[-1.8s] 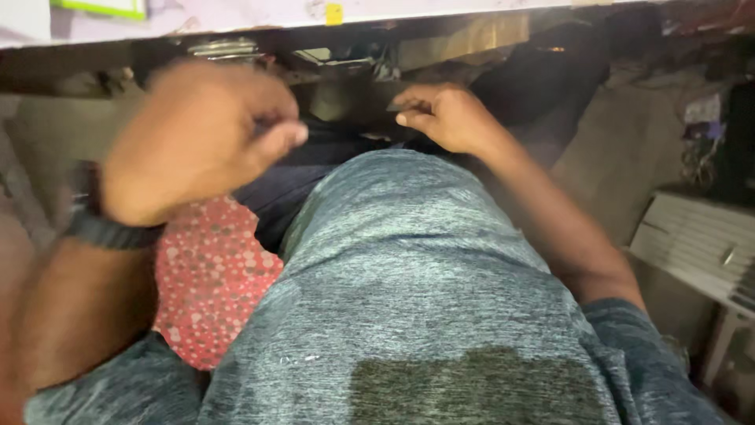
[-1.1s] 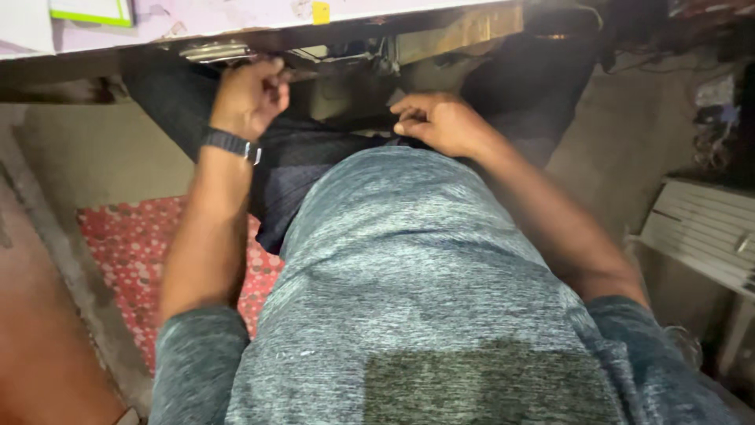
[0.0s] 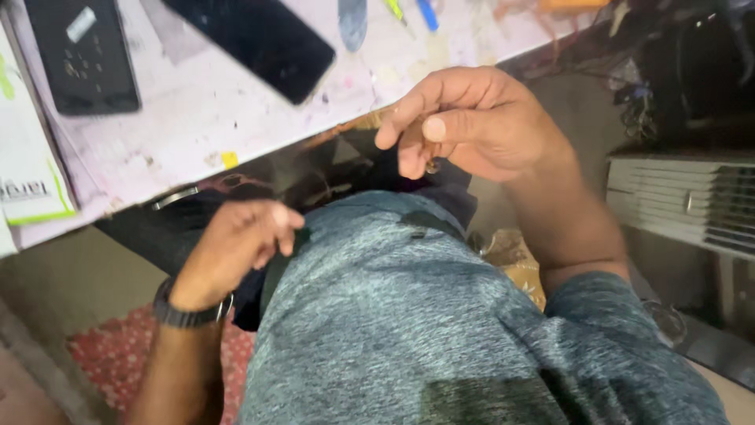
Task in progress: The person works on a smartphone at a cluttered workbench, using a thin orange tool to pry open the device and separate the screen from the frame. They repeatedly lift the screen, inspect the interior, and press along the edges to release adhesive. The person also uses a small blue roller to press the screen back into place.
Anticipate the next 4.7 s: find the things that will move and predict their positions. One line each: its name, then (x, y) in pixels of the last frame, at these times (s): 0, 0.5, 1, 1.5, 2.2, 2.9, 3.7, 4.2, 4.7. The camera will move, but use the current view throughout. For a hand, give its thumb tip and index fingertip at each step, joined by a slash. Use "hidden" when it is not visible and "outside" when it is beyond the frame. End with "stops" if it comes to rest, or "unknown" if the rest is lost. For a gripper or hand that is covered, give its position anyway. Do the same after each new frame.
blue smartphone with black screen: (250, 35) (250, 35) (250, 35) (250, 35) (250, 35) (333, 55) (389, 77) (385, 66) (310, 109)
ejector pin on orange string: (429, 161) (468, 91) (438, 146) (410, 195) (426, 160) (378, 97) hidden hidden (444, 163)
left hand: (282, 206)/(301, 220) (448, 178)/(437, 147) (468, 162)/(509, 144) (413, 194)/(404, 191) (342, 154)/(316, 109) (328, 58)/(321, 82) (389, 110)/(370, 81) (372, 81)/outside (287, 90)/(275, 40)
right hand: (438, 122)/(408, 119) (486, 73)/(473, 21) (468, 98)/(447, 53) (425, 194)/(412, 163) (426, 124)/(423, 112) (384, 93)/(390, 87) (442, 70)/(426, 75) (438, 75)/(420, 78) (479, 79)/(473, 67)

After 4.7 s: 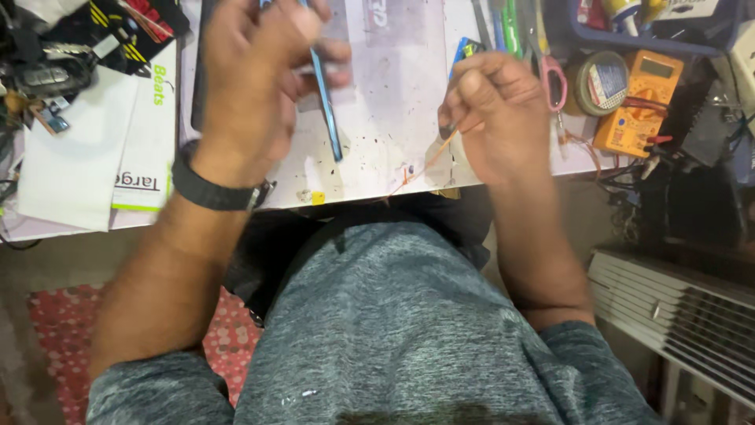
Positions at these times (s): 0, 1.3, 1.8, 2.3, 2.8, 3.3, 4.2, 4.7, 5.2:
blue smartphone with black screen: (321, 77) (394, 49) (386, 57) (394, 51) (379, 64) (371, 70) (361, 85) (358, 81) (340, 83)
ejector pin on orange string: (432, 153) (420, 97) (420, 75) (415, 78) (399, 81) (397, 81) (408, 67) (403, 72) (396, 77)
left hand: (305, 27)/outside (397, 127)/(375, 4) (401, 124)/(374, 1) (402, 124)/(374, 4) (400, 128)/(376, 4) (403, 130)/(382, 7) (395, 132)/(393, 18) (399, 129)/(390, 16) (402, 127)/(381, 7)
right hand: (470, 78)/(466, 69) (434, 98)/(443, 81) (432, 88)/(442, 76) (430, 86)/(444, 76) (425, 87)/(428, 80) (423, 86)/(428, 82) (429, 79)/(443, 63) (427, 80)/(436, 68) (418, 83)/(426, 80)

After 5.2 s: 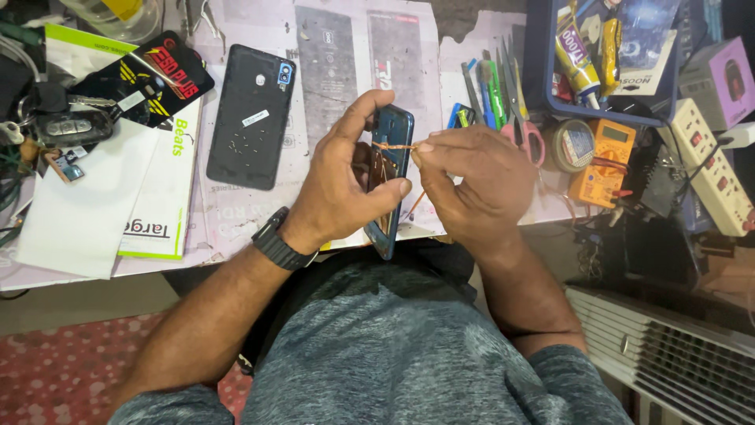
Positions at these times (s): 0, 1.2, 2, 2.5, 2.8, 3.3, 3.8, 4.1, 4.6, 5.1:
blue smartphone with black screen: (388, 177) (373, 162) (393, 150) (379, 155) (374, 155) stops
blue SIM card tray: hidden hidden hidden hidden hidden hidden (328, 115) (297, 119) (205, 184) (224, 174)
left hand: (402, 186)/(386, 91) (369, 168)/(356, 69) (346, 113)/(355, 90) (329, 106)/(330, 102) (327, 107)/(326, 99) (323, 101)/(321, 95) (320, 109)/(316, 126) (278, 120)/(276, 135) (182, 179)/(170, 197) (207, 167)/(187, 166)
right hand: (418, 152)/(426, 152) (435, 264)/(439, 244) (405, 152)/(388, 121) (381, 162)/(378, 132) (376, 163)/(375, 135) (374, 158)/(371, 134) stops

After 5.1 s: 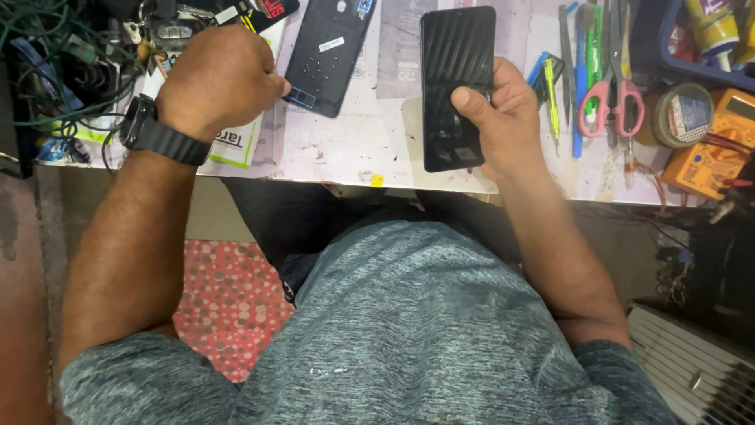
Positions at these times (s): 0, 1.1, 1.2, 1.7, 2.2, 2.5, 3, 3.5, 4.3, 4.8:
blue smartphone with black screen: (457, 89) (528, 71) (531, 71) (534, 72) (529, 76) (529, 76) (522, 62) (513, 60) (502, 62) (504, 57)
small blue fingerprint sensor with flex cable: hidden (559, 17) (559, 17) (559, 17) (559, 17) (559, 17) (525, 0) (509, 4) (493, 8) (493, 6)
left hand: (286, 86)/(267, 83) outside outside (480, 10)/outside (477, 21)/outside (477, 21)/outside (478, 2)/outside (483, 6)/outside (478, 2)/outside outside
right hand: (459, 95)/(460, 68) (594, 69)/(470, 61) (599, 69)/(476, 57) (603, 75)/(475, 62) (599, 95)/(470, 65) (602, 90)/(475, 65) (574, 78)/(470, 46) (556, 81)/(475, 42) (543, 84)/(469, 40) (540, 84)/(469, 39)

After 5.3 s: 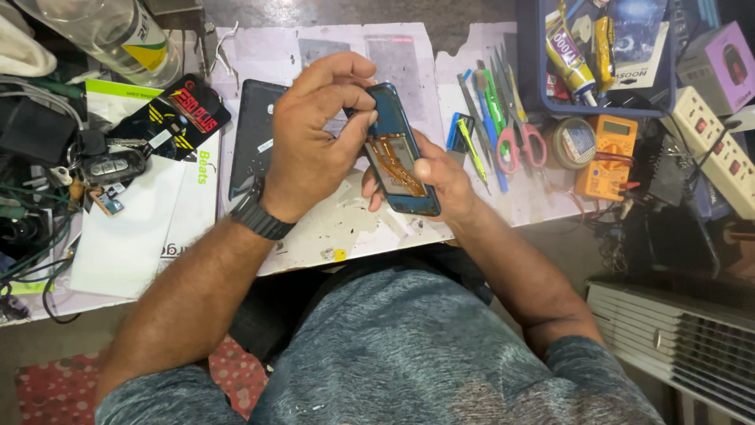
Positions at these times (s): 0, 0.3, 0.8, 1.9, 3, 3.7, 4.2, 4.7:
blue smartphone with black screen: (395, 150) (394, 151) (398, 146) (432, 136) (427, 171) (429, 175) (437, 180) (423, 153)
small blue fingerprint sensor with flex cable: (375, 117) (375, 116) (376, 114) (330, 163) hidden hidden (348, 217) (338, 241)
right hand: (424, 164)/(374, 134) (423, 164)/(374, 135) (438, 145)/(374, 133) (476, 139)/(406, 124) (476, 178)/(387, 170) (476, 182)/(391, 172) (483, 174)/(399, 161) (471, 146)/(393, 145)

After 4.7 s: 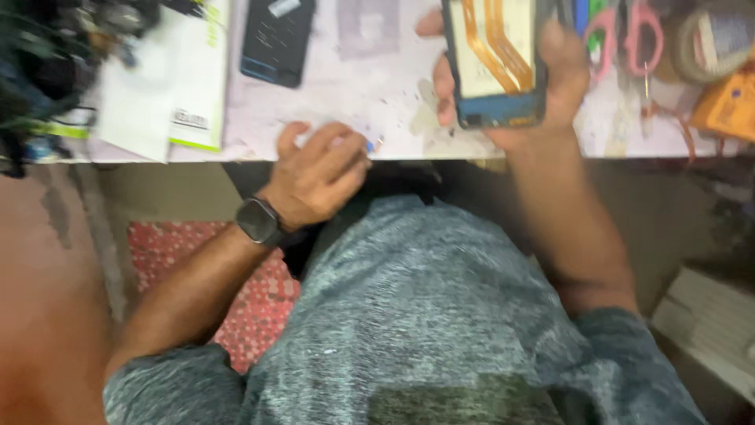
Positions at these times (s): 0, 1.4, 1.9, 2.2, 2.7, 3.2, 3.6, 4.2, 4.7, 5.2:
blue smartphone with black screen: (495, 35) (489, 52) (484, 50) (493, 45) (486, 59) (473, 70) (476, 69) (471, 69) (458, 74) (458, 76)
small blue fingerprint sensor with flex cable: (368, 146) hidden (293, 0) hidden hidden hidden hidden hidden hidden hidden
left hand: (359, 163)/(364, 157) (255, 16)/(262, 16) (357, 17)/outside (452, 7)/outside outside (444, 25)/outside (448, 41)/outside (438, 37)/outside (419, 39)/outside (417, 43)/outside
right hand: (573, 26)/(457, 22) (553, 63)/(438, 60) (561, 57)/(439, 32) (550, 68)/(444, 29) (479, 97)/outside (456, 109)/outside (461, 120)/outside (458, 121)/(451, 5) (450, 123)/(442, 15) (450, 118)/(434, 18)

